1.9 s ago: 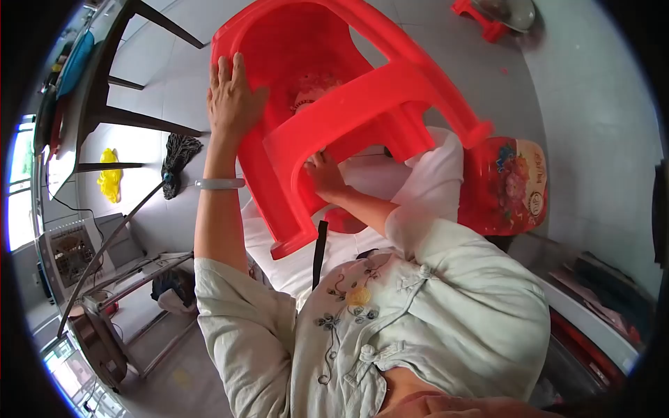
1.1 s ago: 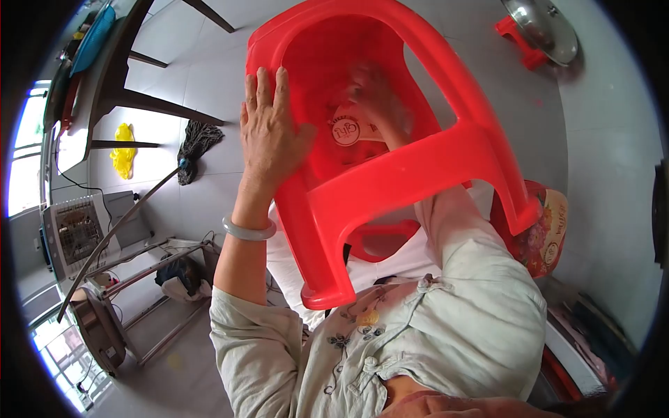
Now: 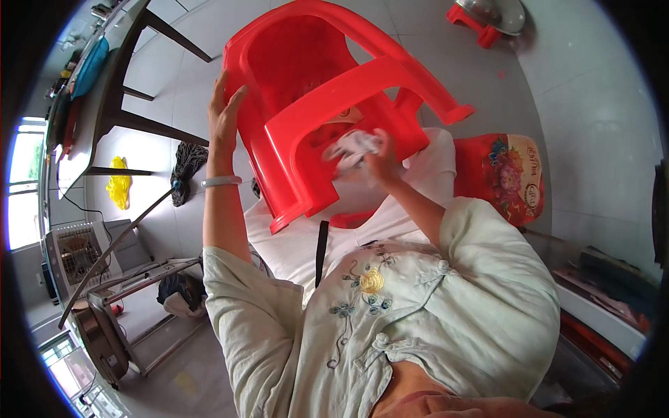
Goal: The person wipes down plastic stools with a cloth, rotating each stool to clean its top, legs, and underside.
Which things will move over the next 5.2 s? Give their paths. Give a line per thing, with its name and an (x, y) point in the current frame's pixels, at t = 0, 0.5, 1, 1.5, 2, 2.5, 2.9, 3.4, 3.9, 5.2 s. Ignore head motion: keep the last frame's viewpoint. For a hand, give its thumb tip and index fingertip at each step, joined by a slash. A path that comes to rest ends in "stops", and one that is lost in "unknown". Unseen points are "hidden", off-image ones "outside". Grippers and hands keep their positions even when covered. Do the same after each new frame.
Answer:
large red plastic stool: (329, 104) (328, 100) (326, 88) (335, 89) (337, 89) (337, 90) (335, 98) (343, 94) (334, 88) (339, 88)
white cleaning cloth: (353, 149) (391, 133) (330, 169) (325, 172) (326, 165) (301, 91) (293, 99) (319, 158) (294, 96) (401, 113)
left hand: (243, 86)/(233, 70) (266, 154)/(272, 141) (286, 32)/(281, 69) (306, 60)/(290, 45) (275, 55)/(247, 46) (276, 67)/(251, 50) (276, 74)/(254, 53) (279, 64)/(253, 47) (278, 68)/(253, 49) (275, 63)/(253, 43)
right hand: (367, 153)/(376, 129) (398, 122)/(406, 105) (348, 151)/(343, 148) (342, 155)/(332, 145) (340, 152)/(331, 149) (301, 84)/(290, 82) (280, 108)/(279, 94) (311, 177)/(302, 161) (293, 108)/(284, 87) (404, 120)/(412, 100)

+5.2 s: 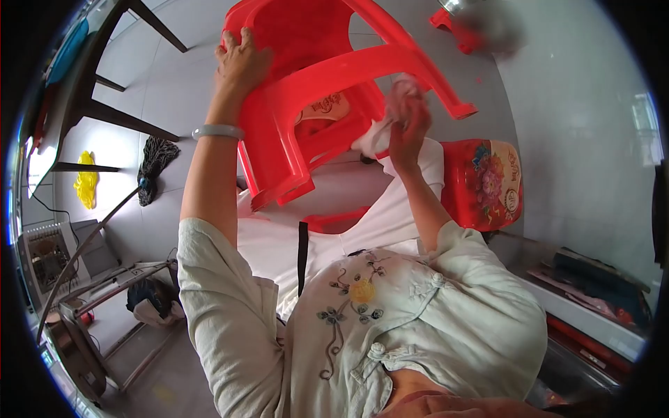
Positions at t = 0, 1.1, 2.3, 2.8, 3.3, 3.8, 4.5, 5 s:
large red plastic stool: (329, 84) (332, 87) (321, 82) (330, 88) (324, 97) (327, 97) (325, 92) (325, 91)
white cleaning cloth: (392, 115) (380, 129) (311, 67) (277, 115) (299, 135) (265, 157) (283, 160) (281, 147)
right hand: (394, 122)/(405, 102) (386, 131)/(400, 124) (290, 63)/(298, 49) (286, 131)/(276, 122) (270, 131)/(264, 120) (253, 166)/(255, 141) (262, 107)/(263, 99) (275, 144)/(271, 128)

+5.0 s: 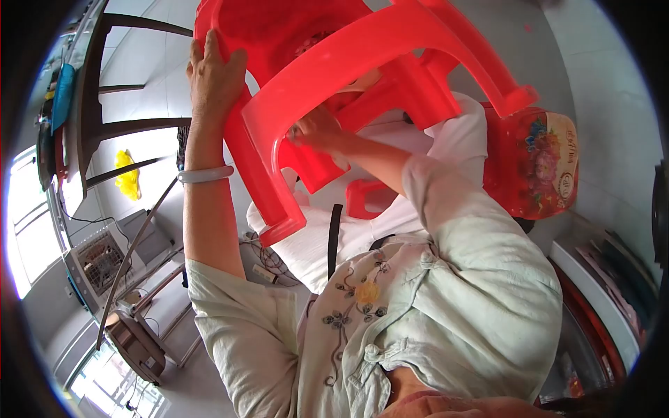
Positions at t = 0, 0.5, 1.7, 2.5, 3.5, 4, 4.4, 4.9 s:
large red plastic stool: (334, 73) (339, 81) (341, 84) (341, 85) (342, 84) (340, 80) stops
white cleaning cloth: (303, 134) (305, 155) (305, 160) (308, 167) (305, 141) (388, 102) (338, 132) (347, 125)
right hand: (296, 131)/(287, 116) (310, 162)/(303, 153) (311, 169)/(300, 165) (322, 180)/(305, 175) (308, 156)/(299, 145) (385, 120)/(378, 106) (344, 153)/(335, 139) (355, 145)/(345, 126)

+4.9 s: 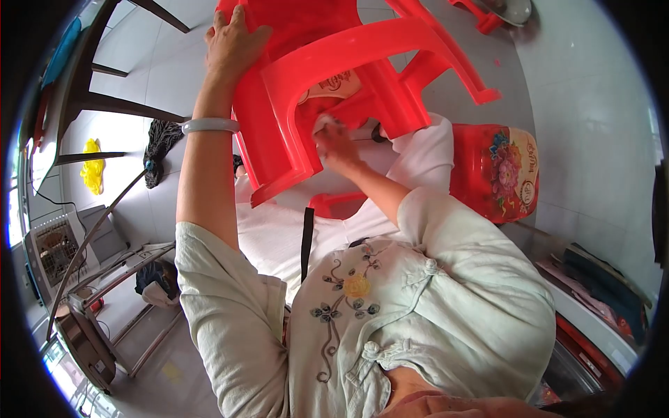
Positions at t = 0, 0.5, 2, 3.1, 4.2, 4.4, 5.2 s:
white cleaning cloth: (325, 127) (355, 126) (346, 50) (387, 117) (261, 45) (256, 15) (275, 180)
left hand: (258, 31)/(235, 5) (254, 32)/(231, 7) (259, 39)/(237, 9) (269, 36)/(242, 5) (267, 42)/(245, 11) (270, 36)/(242, 11) (253, 30)/(230, 13)
right hand: (330, 148)/(323, 128) (357, 129)/(357, 110) (342, 48)/(343, 39) (380, 120)/(386, 103) (254, 39)/(252, 33) outside (266, 197)/(247, 172)

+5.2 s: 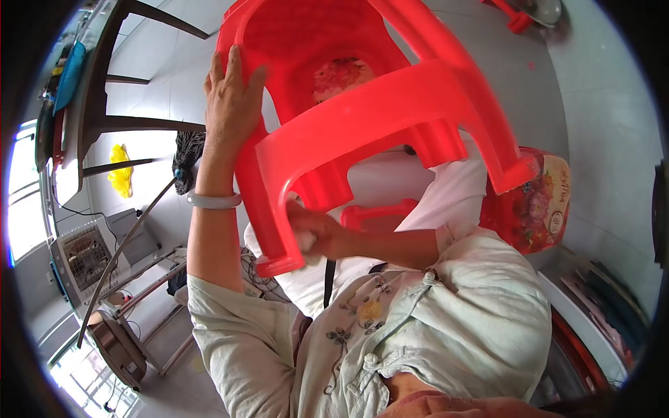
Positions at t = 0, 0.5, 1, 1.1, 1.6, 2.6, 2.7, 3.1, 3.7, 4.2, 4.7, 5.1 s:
large red plastic stool: (355, 115) (360, 119) (363, 114) (361, 119) (361, 108) (299, 122) (288, 125) (286, 123) (332, 103) (341, 97) (337, 104) (329, 97)
white cleaning cloth: (303, 235) (294, 89) (299, 118) (306, 132) (343, 214) (322, 199) (315, 191) (374, 84) (423, 93) (430, 107) (295, 112) (271, 91)
left hand: (264, 70)/(236, 47) (277, 71)/(244, 44) (279, 68)/(246, 42) (285, 69)/(251, 41) (275, 60)/(244, 39) (207, 163)/(223, 140) (201, 163)/(219, 141) (190, 154)/(189, 129) (251, 90)/(217, 71) (255, 74)/(219, 52) (256, 96)/(221, 65) (258, 102)/(223, 67)
right hand: (295, 251)/(275, 230) (299, 84)/(290, 81) (303, 153)/(301, 139) (316, 186)/(312, 173) (344, 211)/(329, 191) (293, 80)/(270, 83) (306, 61)/(279, 67) (425, 39)/(411, 30) (471, 69)/(459, 61) (440, 85)/(446, 74) (312, 113)/(309, 115) (271, 102)/(265, 88)

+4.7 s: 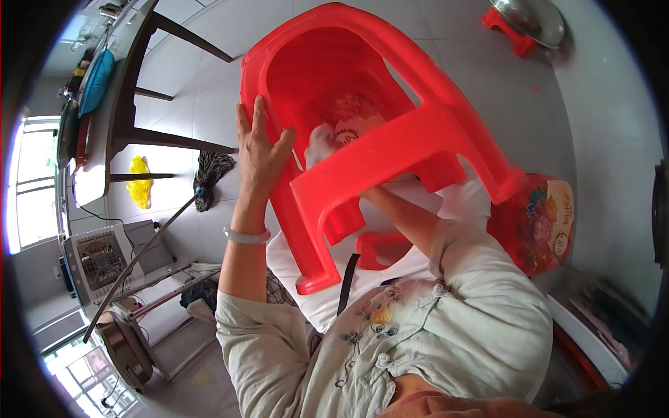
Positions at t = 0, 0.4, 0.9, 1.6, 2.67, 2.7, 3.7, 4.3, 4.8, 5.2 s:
large red plastic stool: (361, 141) (355, 135) (362, 141) (372, 150) (367, 154) (367, 155) (371, 146) (360, 125) (361, 126) (368, 124)
white cleaning cloth: (321, 144) (297, 122) (362, 88) (426, 172) (307, 136) (307, 136) (376, 230) (440, 159) (384, 174) (366, 188)
left hand: (290, 131)/(258, 99) (292, 136)/(261, 101) (300, 128)/(269, 94) (297, 120)/(264, 89) (293, 124)/(265, 92) (294, 126)/(265, 93) (297, 111)/(261, 83) (283, 180)/(293, 164) (301, 87)/(300, 117) (391, 105)/(357, 111)
right hand: (336, 146)/(334, 148) (297, 133)/(292, 119) (357, 96)/(359, 83) (420, 180)/(429, 166) (306, 145)/(299, 139) (321, 138)/(314, 139) (383, 215)/(377, 202) (448, 149)/(452, 130) (401, 171)/(399, 149) (379, 178)/(376, 168)

